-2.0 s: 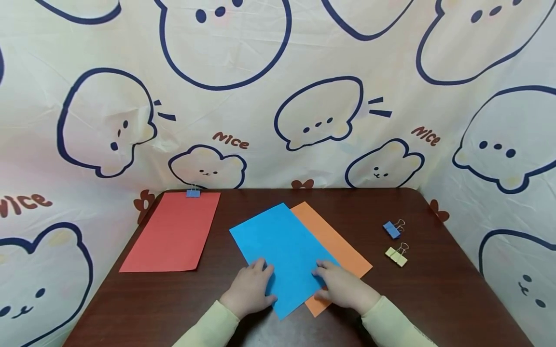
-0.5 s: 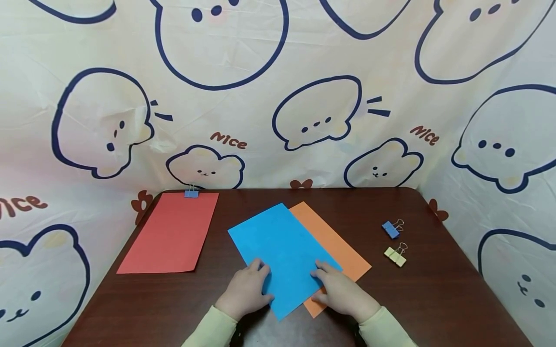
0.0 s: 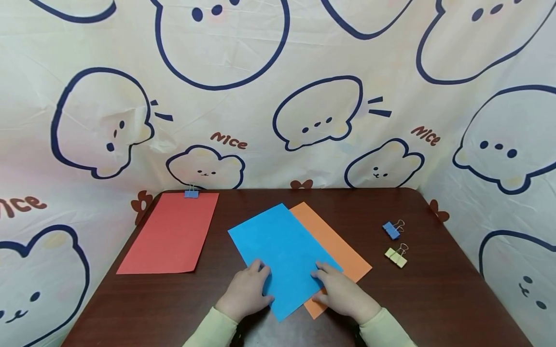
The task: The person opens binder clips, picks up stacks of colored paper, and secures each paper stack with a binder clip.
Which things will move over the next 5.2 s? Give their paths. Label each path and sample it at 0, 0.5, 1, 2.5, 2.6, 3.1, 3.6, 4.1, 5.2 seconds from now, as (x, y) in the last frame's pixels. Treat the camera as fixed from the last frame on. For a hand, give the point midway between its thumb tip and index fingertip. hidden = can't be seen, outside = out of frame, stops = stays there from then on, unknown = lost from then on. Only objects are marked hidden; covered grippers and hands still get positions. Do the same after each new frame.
right hand: (306, 287) (306, 287) (306, 287) (314, 275) (318, 267) (339, 241) (362, 224) (389, 221) (390, 223)

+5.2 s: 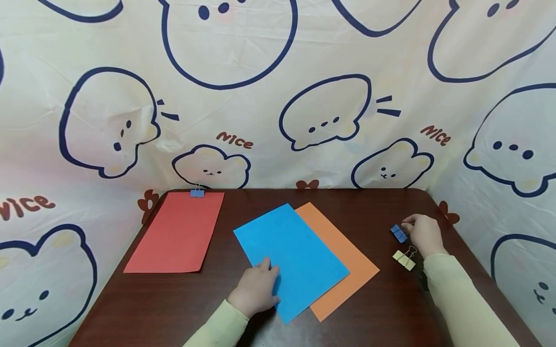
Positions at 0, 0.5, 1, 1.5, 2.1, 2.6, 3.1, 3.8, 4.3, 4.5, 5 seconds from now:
blue binder clip: (399, 233) (392, 233) (387, 232) (385, 232) (385, 231) (387, 233) (387, 233) (350, 239) (340, 251) (340, 253) (324, 264)
right hand: (398, 225) (389, 227) (385, 233) (383, 238) (382, 238) (382, 229) (382, 231) (349, 239) (338, 250) (337, 252) (324, 262)

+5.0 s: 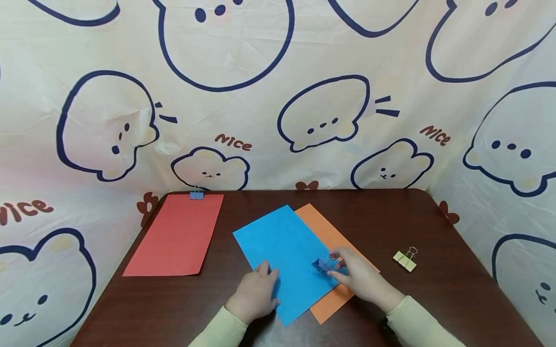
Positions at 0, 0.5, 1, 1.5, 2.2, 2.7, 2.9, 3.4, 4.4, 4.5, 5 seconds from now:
blue binder clip: (323, 266) (320, 272) stops
left hand: (273, 289) (272, 290) (272, 290) (270, 286) (253, 268) (240, 247) (240, 244) (239, 242) (241, 239) (241, 237) (237, 232)

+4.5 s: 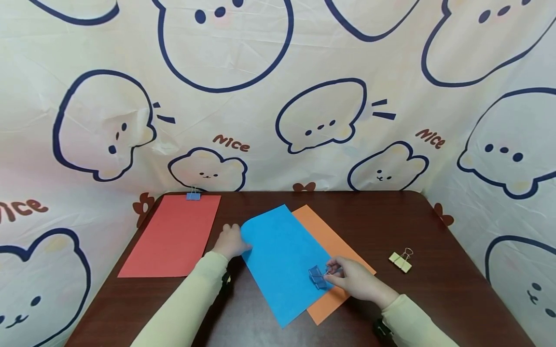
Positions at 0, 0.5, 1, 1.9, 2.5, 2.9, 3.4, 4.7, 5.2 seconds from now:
blue binder clip: (317, 278) (317, 277) (318, 277) (318, 278) (318, 278) (317, 277) (317, 277) (316, 276) (312, 256)
right hand: (319, 273) (320, 273) (320, 273) (320, 273) (320, 273) (320, 273) (320, 273) (317, 272) (312, 251)

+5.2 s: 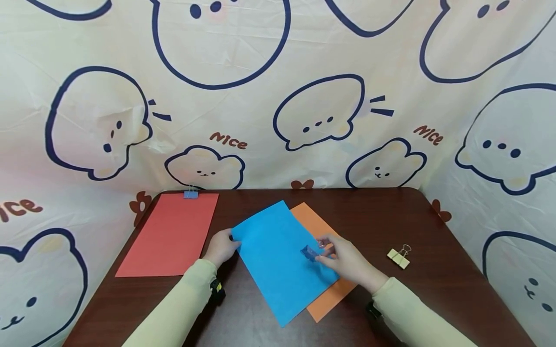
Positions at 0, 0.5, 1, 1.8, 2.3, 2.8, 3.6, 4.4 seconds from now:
blue paper stack: (284, 255) (284, 256) (285, 256) (289, 265) (291, 270) stops
blue binder clip: (310, 254) (300, 237) (299, 232) (302, 226) (302, 221) (298, 217) stops
left hand: (233, 243) (233, 242) (234, 237) (241, 230) (251, 232) (255, 231) stops
right hand: (311, 249) (299, 233) (298, 230) (301, 224) (298, 220) (294, 216) stops

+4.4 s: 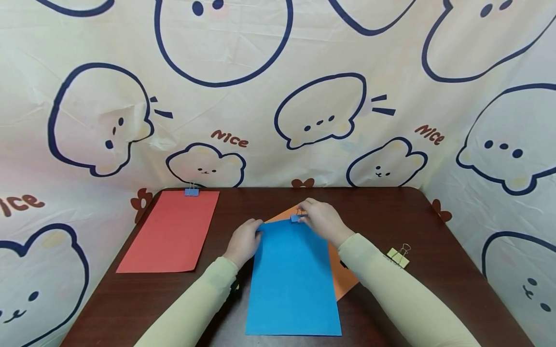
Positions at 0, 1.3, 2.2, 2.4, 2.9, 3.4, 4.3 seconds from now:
blue paper stack: (292, 272) (291, 272) (289, 273) (289, 273) (288, 274) (287, 274) (272, 266)
blue binder clip: (297, 219) (297, 220) (288, 222) (288, 223) (287, 223) (286, 223) (276, 218)
left hand: (258, 228) (257, 229) (252, 229) (250, 229) (272, 267) (269, 270) (256, 262)
right hand: (292, 216) (297, 220) (316, 279) stops

